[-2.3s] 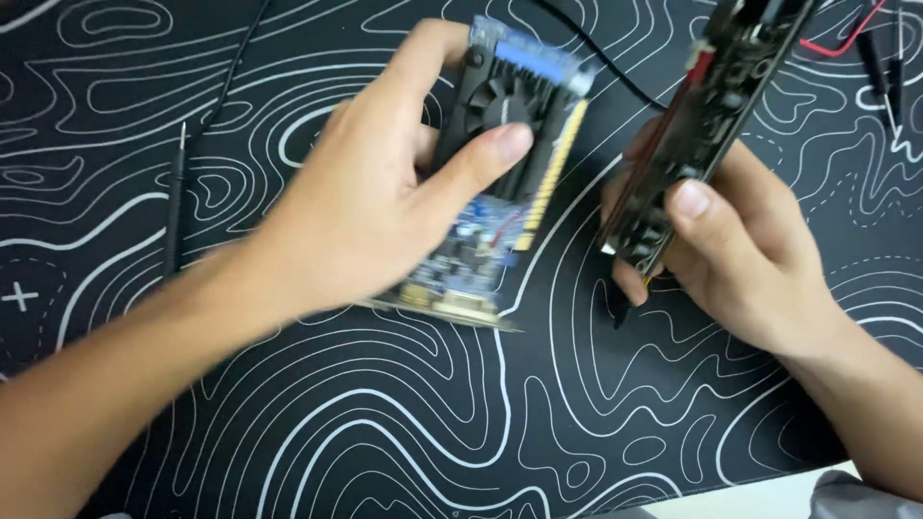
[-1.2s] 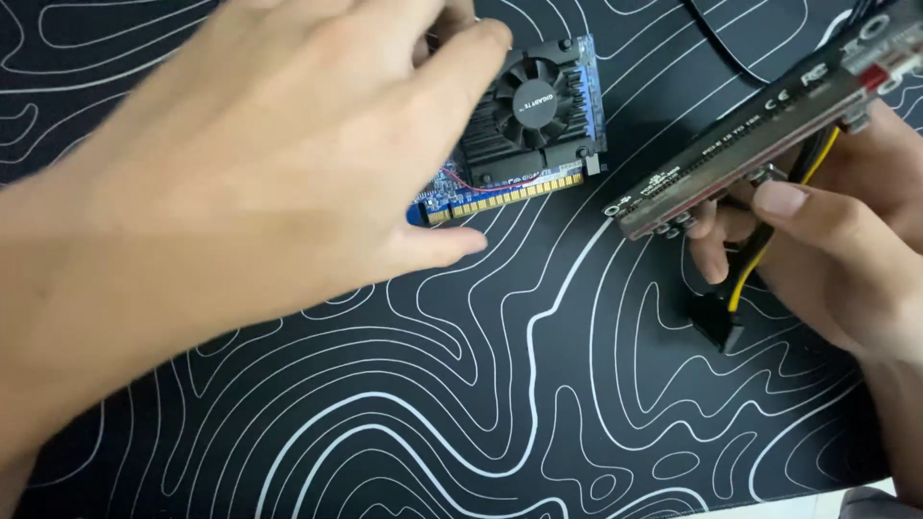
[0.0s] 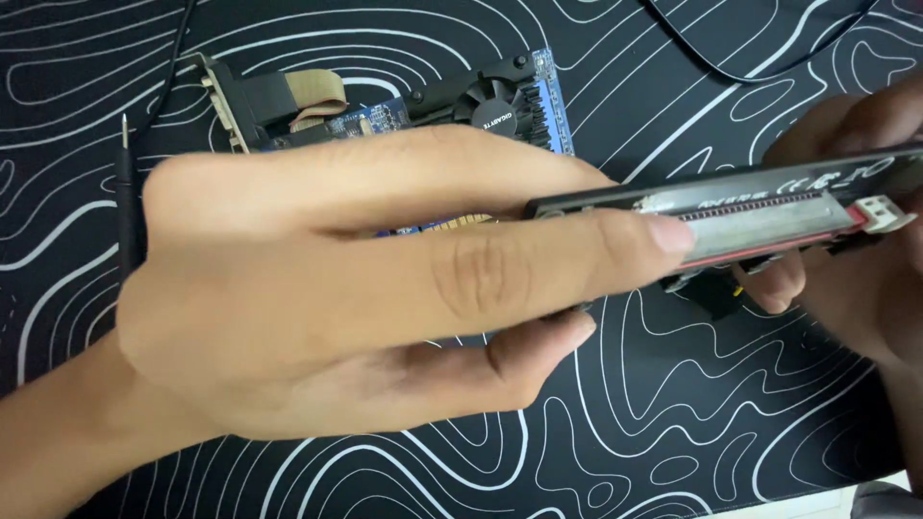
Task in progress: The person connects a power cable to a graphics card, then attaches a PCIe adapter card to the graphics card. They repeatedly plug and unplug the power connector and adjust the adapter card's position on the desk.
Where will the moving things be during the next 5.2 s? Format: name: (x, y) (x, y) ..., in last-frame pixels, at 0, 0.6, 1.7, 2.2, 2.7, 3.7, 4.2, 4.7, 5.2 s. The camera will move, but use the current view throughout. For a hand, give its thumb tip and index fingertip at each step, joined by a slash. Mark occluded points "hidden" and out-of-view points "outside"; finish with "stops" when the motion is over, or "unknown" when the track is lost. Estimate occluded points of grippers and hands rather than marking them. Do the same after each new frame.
black PCIe riser adapter card: (736, 223) (711, 215) (564, 87) (551, 75) (523, 126) (525, 125) (545, 87) (614, 171) (619, 216)
yellow and black power cable: (728, 293) (718, 298) outside outside (906, 283) (888, 253) outside (916, 220) (874, 233)
left hand: (475, 323)/(482, 162) (494, 276)/(499, 162) (481, 139)/(505, 23) (389, 40)/outside (370, 51)/outside outside/(465, 5) (446, 229)/(456, 2) (461, 265)/(473, 54) (507, 268)/(533, 92)
right hand: (902, 208)/(831, 157) (892, 200)/(829, 142) (891, 109)/(814, 88) outside/(859, 173) outside/(839, 254) (874, 288)/(850, 236) outside/(880, 203) (858, 226)/(847, 144) (788, 239)/(817, 153)

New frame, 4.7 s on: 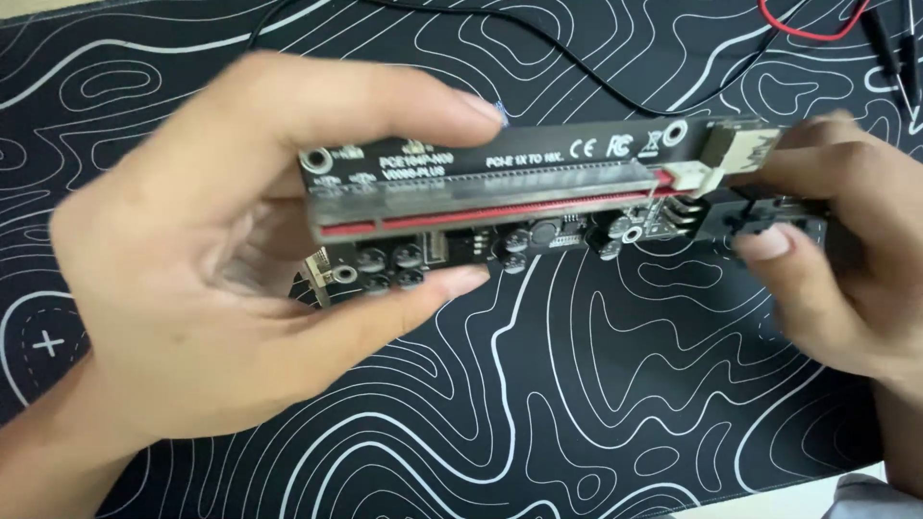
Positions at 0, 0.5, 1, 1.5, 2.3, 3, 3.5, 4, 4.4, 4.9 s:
black PCIe riser adapter card: (526, 202) (561, 234) (558, 233) (536, 197) (505, 212) (538, 275) (491, 219) (436, 178) (468, 212) (478, 233)
yellow and black power cable: (800, 223) (778, 236) (769, 226) (762, 229) (654, 231) (744, 265) (729, 269) (685, 225) (656, 239) (675, 254)
left hand: (431, 271)/(427, 136) (463, 272)/(463, 158) (498, 282)/(505, 198) (485, 265)/(483, 117) (496, 255)/(510, 175) (530, 317)/(557, 237) (495, 255)/(511, 188) (442, 184)/(400, 132) (474, 217)/(454, 177) (494, 244)/(511, 189)
right hand: (756, 231)/(747, 168) (713, 246)/(729, 175) (717, 228)/(728, 151) (704, 240)/(724, 165) (679, 286)/(697, 206) (648, 326)/(663, 270) (666, 299)/(681, 215) (607, 272)/(600, 228) (656, 254)/(642, 218) (628, 271)/(648, 227)

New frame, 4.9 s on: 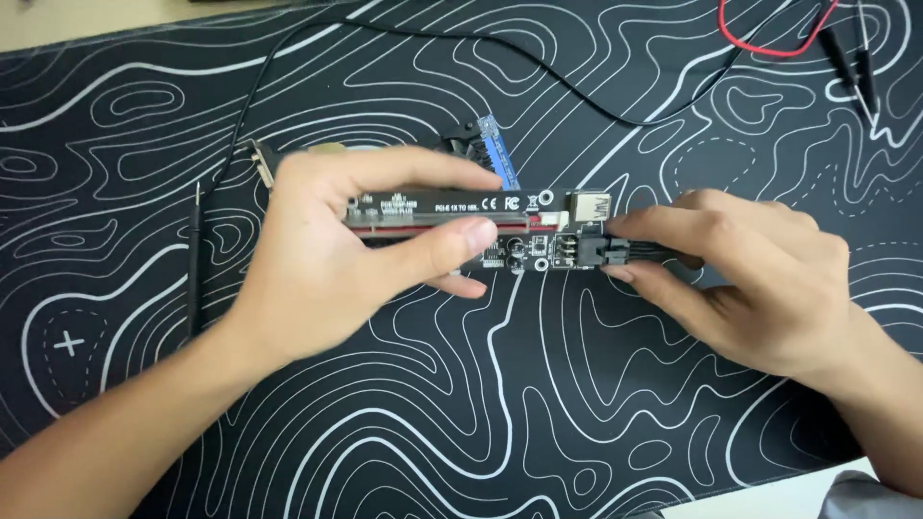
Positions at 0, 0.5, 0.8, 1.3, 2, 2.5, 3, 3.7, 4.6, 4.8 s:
black PCIe riser adapter card: (473, 231) (482, 234) (481, 248) (476, 262) (466, 261) (520, 188) (511, 169) (536, 179) (549, 223) (535, 226)
yellow and black power cable: (656, 252) (649, 251) (628, 265) (618, 283) (605, 287) (731, 200) (703, 187) (696, 196) (742, 226) (734, 226)
left hand: (487, 239)/(502, 191) (497, 239)/(511, 192) (496, 253)/(509, 205) (493, 260)/(508, 218) (484, 258)/(502, 223) (443, 169)/(467, 135) (461, 213)/(463, 126) (483, 240)/(475, 141) (499, 304)/(525, 189) (497, 270)/(521, 197)
right hand: (614, 270)/(630, 227) (637, 267)/(631, 223) (634, 275)/(633, 237) (626, 292)/(624, 256) (612, 295)/(615, 260) (693, 211)/(704, 157) (661, 195)/(673, 157) (659, 201)/(673, 163) (693, 241)/(707, 190) (668, 279)/(673, 219)

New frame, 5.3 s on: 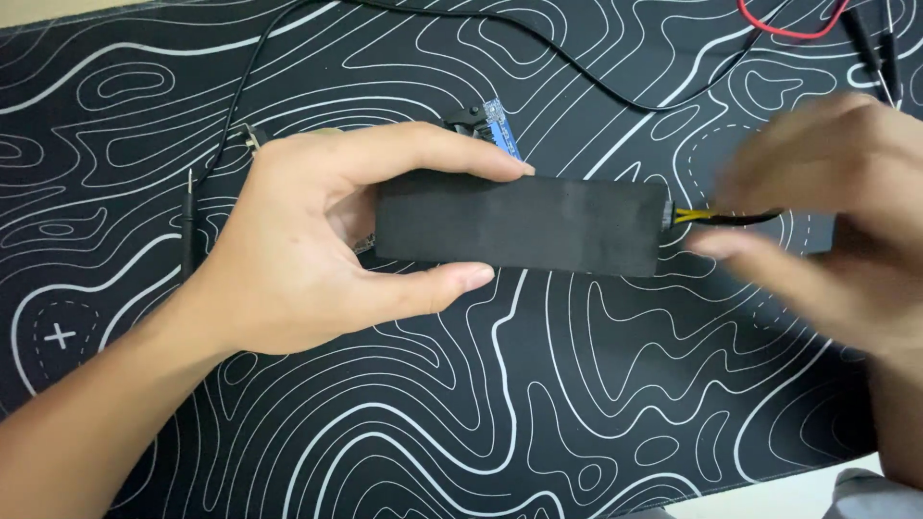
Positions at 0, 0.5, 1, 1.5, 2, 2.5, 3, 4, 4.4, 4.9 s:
black PCIe riser adapter card: (522, 225) (533, 284) (513, 316) (514, 321) (458, 257) (505, 246) (500, 266) (546, 365) (448, 275) (480, 359)
yellow and black power cable: (728, 218) (732, 272) (680, 319) (675, 330) (643, 243) (622, 240) (645, 267) (677, 361) (646, 228) (634, 289)
left hand: (486, 281)/(510, 171) (523, 335)/(542, 214) (581, 363)/(612, 328) (571, 383)/(556, 305) (484, 317)/(480, 227) (511, 289)/(513, 265) (498, 325)/(505, 282) (512, 384)/(581, 285) (409, 272)/(495, 202) (512, 399)/(543, 237)
right hand: (688, 256)/(713, 187) (679, 295)/(681, 233) (645, 339)/(636, 278) (667, 366)/(676, 280) (671, 273)/(669, 198) (634, 256)/(633, 198) (659, 283)/(648, 221) (762, 402)/(660, 318) (788, 309)/(739, 189) (799, 220)/(730, 189)

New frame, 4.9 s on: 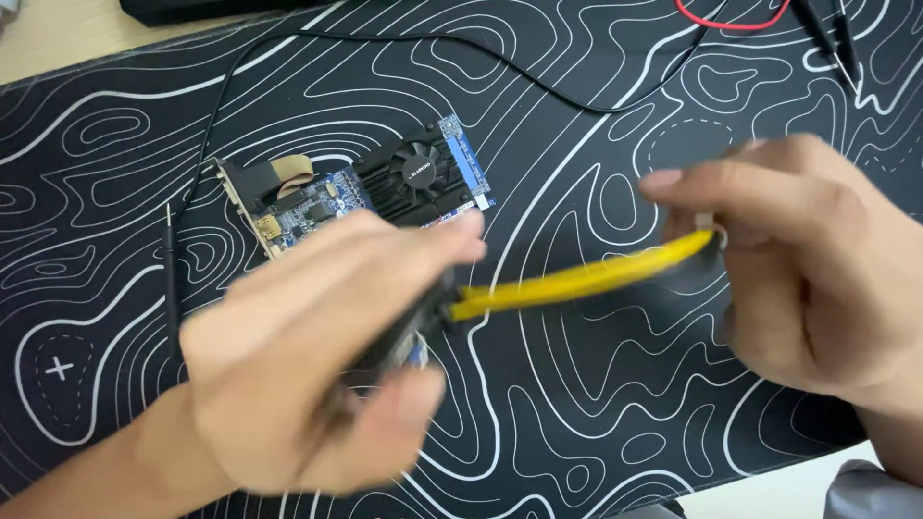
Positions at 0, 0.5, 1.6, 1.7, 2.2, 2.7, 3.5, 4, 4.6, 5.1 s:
black PCIe riser adapter card: (397, 353) (375, 301) (327, 366) (331, 370) (343, 356) (344, 361) (302, 337) (326, 323) (447, 370) (446, 331)
yellow and black power cable: (591, 281) (534, 221) (474, 162) (478, 165) (456, 138) (460, 145) (402, 98) (454, 114) (622, 340) (582, 259)
left hand: (412, 387)/(468, 235) (461, 277)/(439, 225) (433, 274)/(441, 333) (434, 276)/(445, 333) (427, 234)/(446, 294) (437, 240)/(441, 321) (385, 190)/(418, 271) (430, 230)/(437, 292) (542, 406)/(472, 423) (483, 285)/(541, 324)
right hand: (742, 201)/(670, 175) outside outside outside outside unknown

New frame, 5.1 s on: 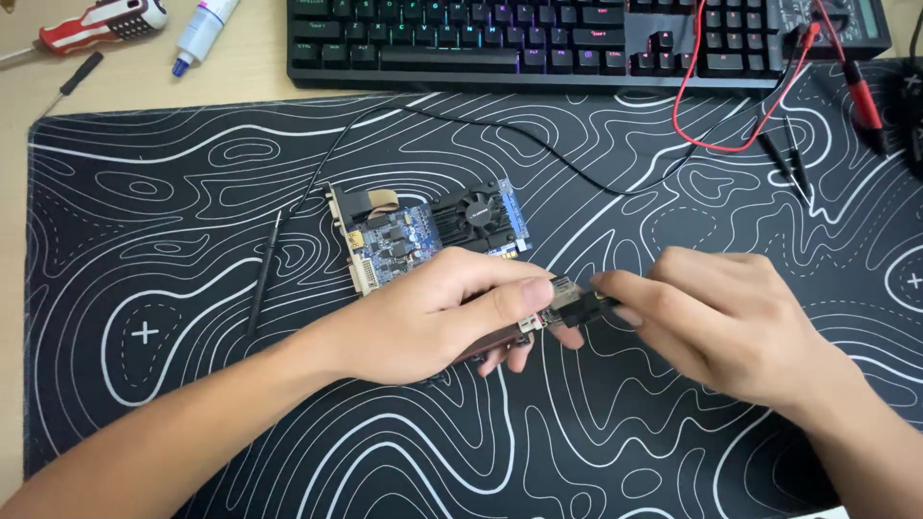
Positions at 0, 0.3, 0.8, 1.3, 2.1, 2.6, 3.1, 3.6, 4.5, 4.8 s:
blue graphics card with black fan: (430, 234) (430, 234) (430, 234) (430, 234) (430, 234) (457, 235) (465, 239) (493, 284) (490, 295) (493, 299)
black PCIe riser adapter card: (508, 332) (496, 340) (512, 328) (517, 214) (618, 279) (636, 239) (625, 259) (601, 271) (595, 277) (597, 279)
yellow and black power cable: (603, 303) (591, 317) (613, 302) (685, 125) (775, 179) (772, 145) (726, 144) (692, 149) (675, 148) (666, 147)
left hand: (547, 293)/(574, 340) (550, 292)/(559, 358) (543, 319)/(549, 337) (526, 276)/(521, 217) (557, 309)/(544, 241) (479, 274)/(452, 199) (502, 274)/(477, 181) (505, 245)/(527, 215) (513, 266)/(536, 248) (522, 274)/(540, 261)
right hand: (634, 300)/(609, 278) (612, 318)/(595, 285) (605, 319)/(605, 265) (661, 291)/(692, 231) (650, 270)/(609, 229) (681, 221)/(653, 223) (668, 222)/(615, 195) (636, 278)/(590, 181) (620, 288)/(582, 186) (612, 292)/(577, 191)

